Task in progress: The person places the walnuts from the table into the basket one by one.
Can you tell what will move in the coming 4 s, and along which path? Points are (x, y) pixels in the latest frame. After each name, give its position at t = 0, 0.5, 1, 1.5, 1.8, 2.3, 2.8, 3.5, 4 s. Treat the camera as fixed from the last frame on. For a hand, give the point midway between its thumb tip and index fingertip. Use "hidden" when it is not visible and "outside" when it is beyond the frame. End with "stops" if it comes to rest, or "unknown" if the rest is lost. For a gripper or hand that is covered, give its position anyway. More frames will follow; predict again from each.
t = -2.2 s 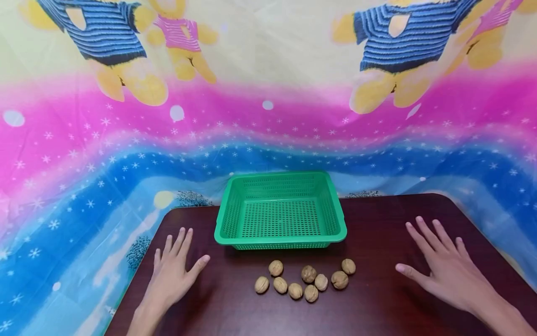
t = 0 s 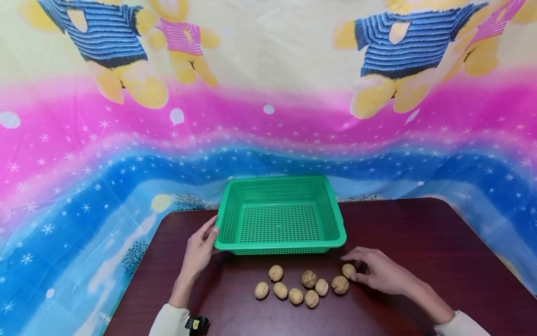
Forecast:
small tan walnut: (348, 271) (351, 270) (354, 263) (356, 241) (346, 229) (325, 219) (305, 214) (288, 216) (288, 221)
right hand: (348, 269) (351, 272) (355, 263) (359, 241) (348, 230) (328, 219) (306, 216) (290, 219) (289, 222)

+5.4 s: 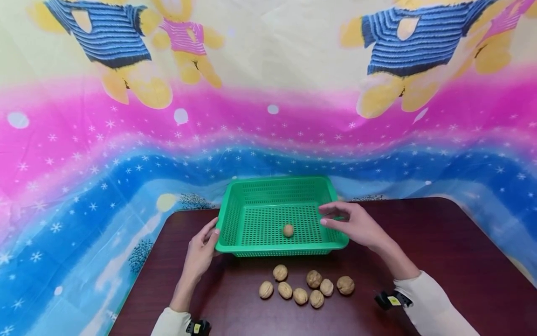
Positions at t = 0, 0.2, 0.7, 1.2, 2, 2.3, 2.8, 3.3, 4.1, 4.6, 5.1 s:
large brown walnut: (346, 285) (346, 285) (346, 285) (346, 285) (345, 286) (344, 285) (346, 276) (348, 262) (332, 231) (310, 224) (293, 225)
right hand: (324, 217) (335, 223) (357, 247) (354, 268) (348, 287) (348, 288) (350, 278) (354, 264) (337, 234) (313, 227) (297, 227)

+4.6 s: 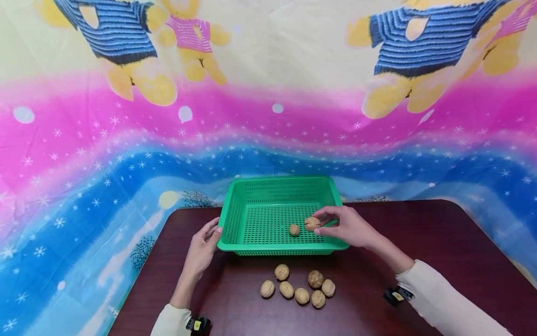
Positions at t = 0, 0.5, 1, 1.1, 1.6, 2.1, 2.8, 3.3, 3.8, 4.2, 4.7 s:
large brown walnut: (313, 224) (296, 224) (291, 225) (290, 227) (291, 229) (286, 242) stops
right hand: (315, 227) (299, 227) (294, 228) (294, 229) (295, 231) (295, 226) (312, 221) (334, 240) (342, 262) (336, 276) (331, 288)

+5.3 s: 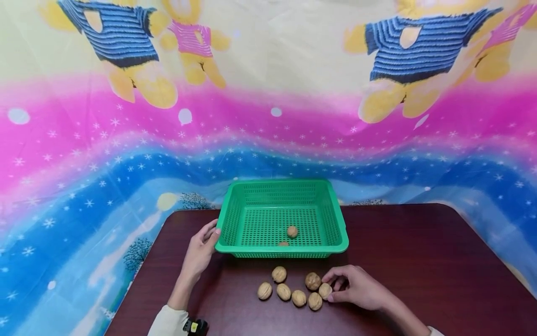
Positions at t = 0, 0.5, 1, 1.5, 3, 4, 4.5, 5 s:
pale walnut: (326, 291) (328, 281) (332, 267) (326, 238) (282, 224) (241, 243) stops
right hand: (327, 293) (332, 282) (337, 268) (328, 240) (284, 226) (288, 217) (302, 223) (324, 240)

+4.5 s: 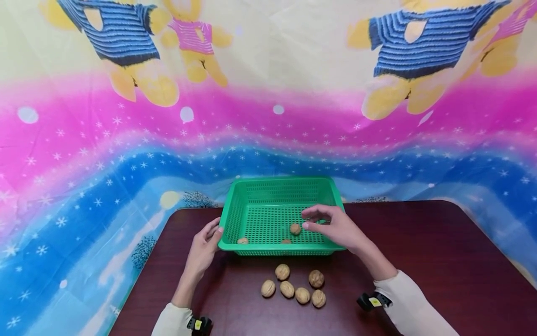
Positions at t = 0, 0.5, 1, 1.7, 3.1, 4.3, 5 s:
dark mottled walnut: (316, 278) (316, 278) (316, 278) (316, 278) (316, 279) (315, 278) (314, 236)
right hand: (305, 221) (327, 239) (345, 256) (330, 270) (318, 280) (319, 279) (316, 237)

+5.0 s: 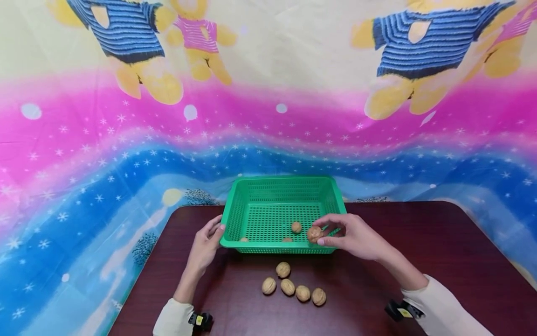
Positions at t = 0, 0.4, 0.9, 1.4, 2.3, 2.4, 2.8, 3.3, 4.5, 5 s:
dark mottled walnut: (315, 234) (299, 222) (290, 221) (289, 221) (287, 230) stops
right hand: (318, 236) (303, 224) (292, 223) (291, 223) (293, 220) (293, 219) (297, 220) (310, 232) (328, 286) (322, 292)

